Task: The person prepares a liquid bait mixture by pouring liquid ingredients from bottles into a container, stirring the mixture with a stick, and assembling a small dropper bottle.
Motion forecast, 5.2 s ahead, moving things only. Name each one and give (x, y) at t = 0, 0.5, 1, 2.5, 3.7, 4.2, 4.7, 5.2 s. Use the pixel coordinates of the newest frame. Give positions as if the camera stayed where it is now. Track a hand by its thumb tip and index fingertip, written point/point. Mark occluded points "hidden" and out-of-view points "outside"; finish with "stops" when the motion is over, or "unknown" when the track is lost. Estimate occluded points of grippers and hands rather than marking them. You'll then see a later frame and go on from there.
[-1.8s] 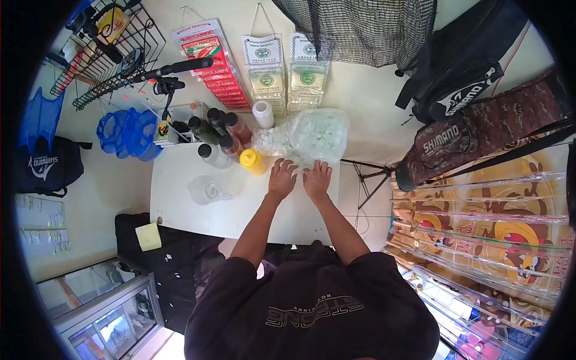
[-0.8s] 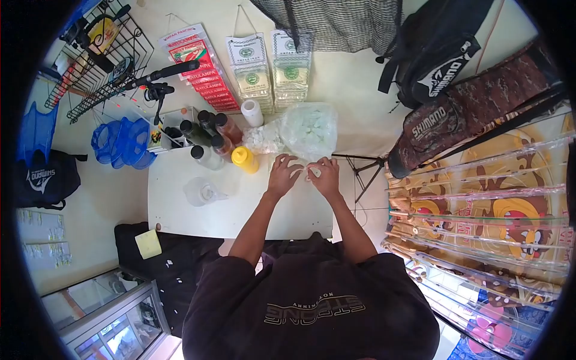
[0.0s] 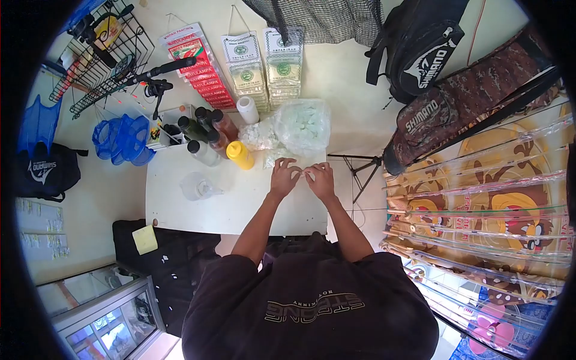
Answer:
small clear dropper bottle: (302, 173) (303, 173) (304, 173) (302, 173) (302, 175) (303, 176) (303, 176) (296, 163)
left hand: (298, 175)/(300, 172) (298, 175)/(299, 172) (299, 175)/(300, 172) (297, 176)/(299, 174) (299, 177)/(300, 175) (300, 178)/(301, 176) (300, 179)/(301, 177) (277, 153)/(275, 139)
right hand: (307, 175)/(305, 173) (306, 175)/(304, 172) (306, 175)/(304, 172) (305, 176)/(304, 173) (307, 178)/(305, 175) (305, 178)/(304, 177) (306, 180)/(306, 177) (301, 167)/(301, 158)

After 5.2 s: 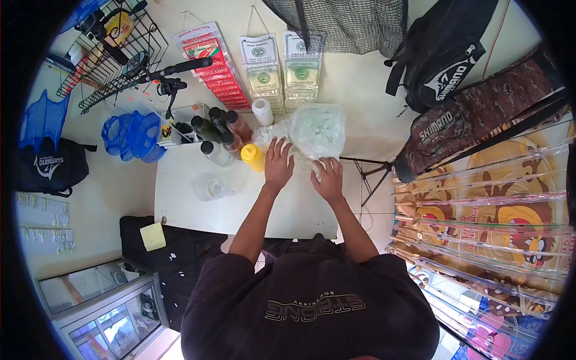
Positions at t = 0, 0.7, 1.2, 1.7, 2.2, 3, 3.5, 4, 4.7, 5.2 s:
small clear dropper bottle: (304, 168) (304, 168) (304, 168) (304, 168) (304, 168) (321, 178) (322, 178) (319, 177) stops
small white bottle cap: hidden hidden hidden (295, 131) (324, 170) (320, 175) (320, 175) (317, 174) (317, 169) (314, 165)
left hand: (292, 157)/(290, 144) (282, 149)/(276, 134) (283, 146)/(278, 134) (293, 144)/(289, 128) (311, 182)/(309, 165) (316, 180)/(316, 173) (316, 181)/(313, 175) (313, 180)/(310, 172) (314, 178)/(311, 169) (312, 176)/(308, 163)
right hand: (315, 172)/(315, 163) (287, 137)/(282, 134) (285, 138)/(285, 134) (297, 137)/(298, 129) (323, 174)/(328, 166) (321, 178)/(319, 172) (320, 180)/(322, 171) (320, 176)/(320, 168) (319, 174)/(320, 167) (319, 173)/(318, 161)

